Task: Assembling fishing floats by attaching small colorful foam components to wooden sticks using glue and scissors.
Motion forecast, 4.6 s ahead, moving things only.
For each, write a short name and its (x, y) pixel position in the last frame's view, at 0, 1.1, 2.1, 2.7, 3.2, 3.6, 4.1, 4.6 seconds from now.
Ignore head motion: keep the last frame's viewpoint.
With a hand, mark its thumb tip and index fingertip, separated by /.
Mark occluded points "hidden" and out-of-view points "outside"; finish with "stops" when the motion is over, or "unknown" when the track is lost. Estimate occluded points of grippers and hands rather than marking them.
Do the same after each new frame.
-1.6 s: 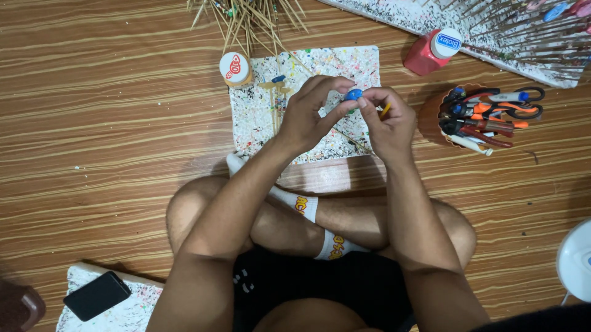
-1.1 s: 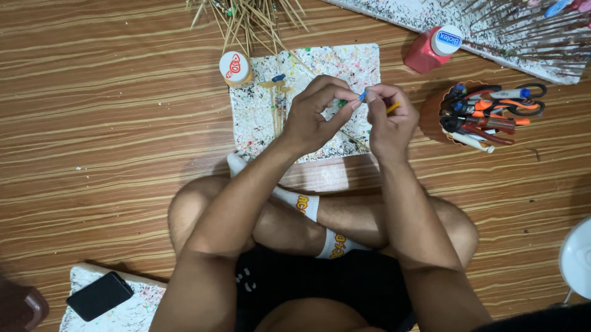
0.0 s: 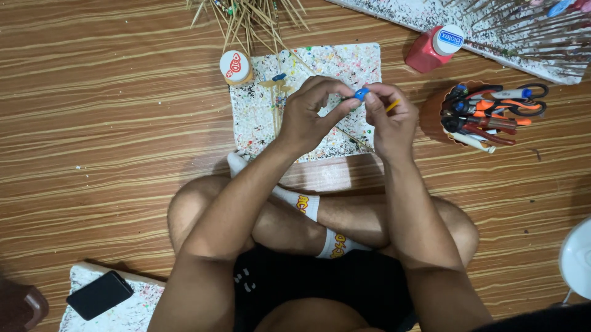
thin yellow craft tool: (392, 106) (397, 109) (397, 106) (397, 110) (383, 93) (372, 102) (376, 107) (372, 109)
left hand: (355, 103)/(352, 92) (358, 104)/(356, 85) (353, 100)/(358, 91) (353, 102)/(357, 89) (349, 99)/(348, 77) (350, 94)/(349, 79) (354, 101)/(355, 87) (351, 102)/(353, 96)
right hand: (369, 96)/(367, 90) (374, 92)/(377, 77) (373, 94)/(372, 91) (368, 99)/(374, 82) (384, 99)/(378, 72) (368, 99)/(368, 92) (367, 100)/(366, 96) (357, 107)/(367, 101)

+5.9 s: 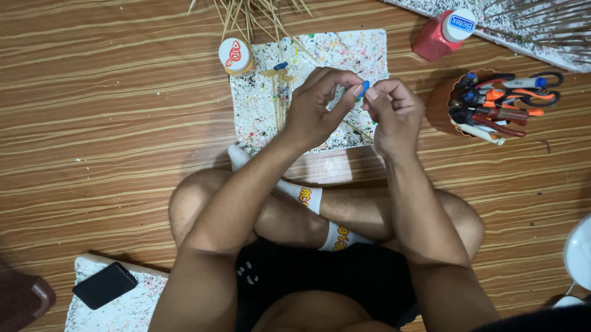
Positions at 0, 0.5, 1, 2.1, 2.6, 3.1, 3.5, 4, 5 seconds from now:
blue oval foam piece: (363, 89) (360, 84) (361, 86) (367, 83) (364, 80) (383, 65) (358, 83) (351, 80) (351, 80)
thin yellow craft tool: hidden (387, 92) (387, 93) (393, 80) (384, 80) (400, 68) (376, 82) (331, 106) (374, 87)
wooden stick with tan tip: (356, 128) (356, 128) (356, 128) (356, 128) (356, 128) (356, 128) (356, 128) (339, 121) (349, 97)
left hand: (357, 89)/(358, 84) (355, 84)/(356, 76) (361, 98)/(362, 76) (362, 104)/(360, 72) (354, 85)/(356, 70) (336, 79)/(343, 50) (333, 68)/(316, 33) (324, 52)/(323, 30) (331, 61)/(336, 38)
right hand: (370, 89)/(373, 94) (365, 91)/(374, 74) (369, 90)/(376, 74) (382, 80)/(381, 83) (382, 82)/(373, 82) (389, 71)/(389, 66) (364, 89)/(367, 84) (329, 113)/(333, 106) (356, 86)/(357, 82)

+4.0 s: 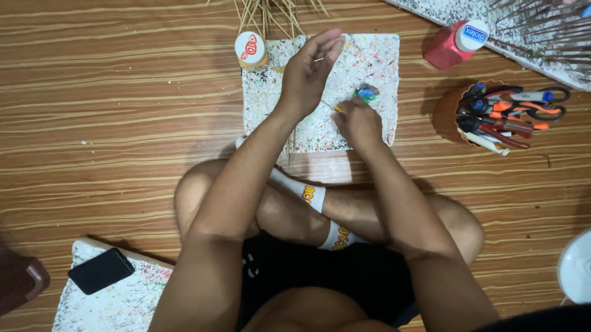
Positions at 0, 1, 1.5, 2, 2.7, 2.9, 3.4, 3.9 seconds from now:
thin yellow craft tool: (339, 110) (386, 91) (385, 91) (382, 94) (315, 85) (309, 87) outside outside
wooden stick with tan tip: (352, 121) (379, 87) (386, 84) (372, 90) (277, 116) hidden hidden hidden
left hand: (340, 55)/(340, 34) (346, 63)/(353, 42) (349, 67)/(355, 46) (346, 66)/(356, 54) outside (300, 7)/outside outside outside
right hand: (337, 117)/(341, 111) (368, 89)/(370, 86) (368, 91)/(374, 79) (364, 91)/(361, 85) (300, 91)/(303, 90) (297, 91)/(303, 89) (308, 9)/(308, 6) outside

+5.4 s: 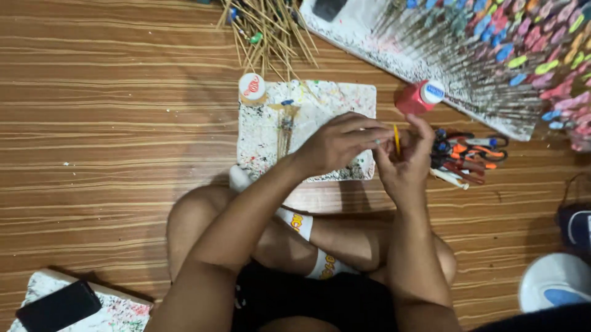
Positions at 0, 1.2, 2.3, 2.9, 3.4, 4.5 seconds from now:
thin yellow craft tool: (396, 139) (370, 141) (363, 137) (355, 146) (352, 144) (366, 140)
wooden stick with dark blue oval tip: hidden (416, 127) (434, 136) (412, 180) (369, 197) (404, 173)
gray and white foam piece: (379, 141) (359, 136) (356, 128) (357, 139) (352, 137) (359, 133)
left hand: (374, 144)/(391, 133) (358, 144)/(364, 127) (350, 136)/(361, 119) (349, 142)/(357, 131) (342, 140)/(358, 132) (361, 150)/(367, 125)
right hand: (374, 141)/(410, 116) (372, 145)/(373, 140) (369, 141)/(364, 140) (359, 150)/(362, 152) (357, 148)/(358, 147) (361, 142)/(369, 135)

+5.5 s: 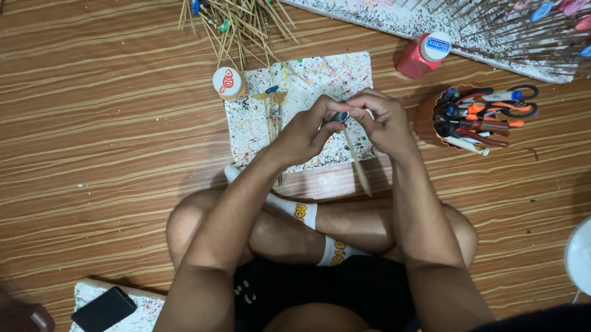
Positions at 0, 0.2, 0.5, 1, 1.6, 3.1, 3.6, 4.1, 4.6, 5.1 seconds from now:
thin yellow craft tool: (344, 115) (344, 117) (342, 121) (348, 121) (356, 122) (387, 105) (372, 110) (371, 106) (359, 112) (357, 136)
wooden stick with dark blue oval tip: (356, 157) (297, 118) (381, 122) (364, 146) (378, 64) (276, 132) (278, 137) (270, 136) stops
gray and white foam piece: (341, 116) (336, 104) (330, 99) (337, 102) (338, 100) (386, 89) (367, 100) (345, 103) (336, 110) (343, 121)
left hand: (341, 126)/(345, 108) (329, 112)/(335, 100) (333, 107)/(327, 95) (338, 112)/(339, 88) (336, 104)/(318, 108) (285, 80)/(285, 75) (274, 94)/(269, 87) (344, 116)/(337, 104) (335, 120)/(329, 110) (338, 122)/(338, 112)
right hand: (347, 109)/(343, 110) (354, 99)/(346, 100) (327, 111)/(331, 92) (329, 116)/(332, 102) (325, 114)/(342, 118) (391, 93)/(391, 89) (370, 104)/(364, 95) (349, 109)/(350, 100) (339, 114)/(337, 111) (355, 119)/(344, 121)

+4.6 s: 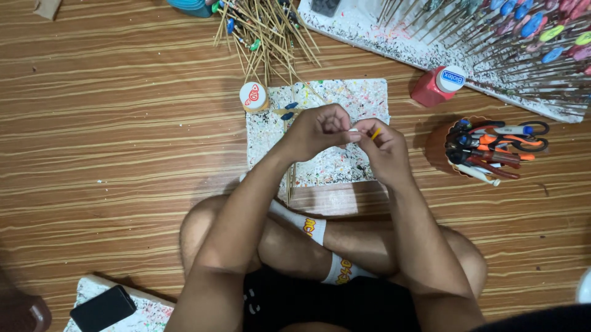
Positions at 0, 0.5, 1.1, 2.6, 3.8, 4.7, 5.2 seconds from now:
thin yellow craft tool: (375, 135) (372, 157) (398, 144) (402, 145) (403, 141) (398, 142) (394, 142)
gray and white foam piece: (354, 131) (360, 142) (366, 127) (369, 128) (361, 125) stops
left hand: (352, 140)/(347, 131) (355, 142)/(355, 133) (359, 133)/(361, 126) (360, 132)/(360, 127) (343, 124)/(349, 112) (351, 126)/(357, 120) (356, 131)/(358, 122)
right hand: (355, 136)/(354, 132) (371, 141)/(361, 142) (360, 137)/(366, 129) (366, 132)/(370, 121) (374, 125)/(378, 120) (363, 133)/(369, 127) (364, 131)/(367, 128)

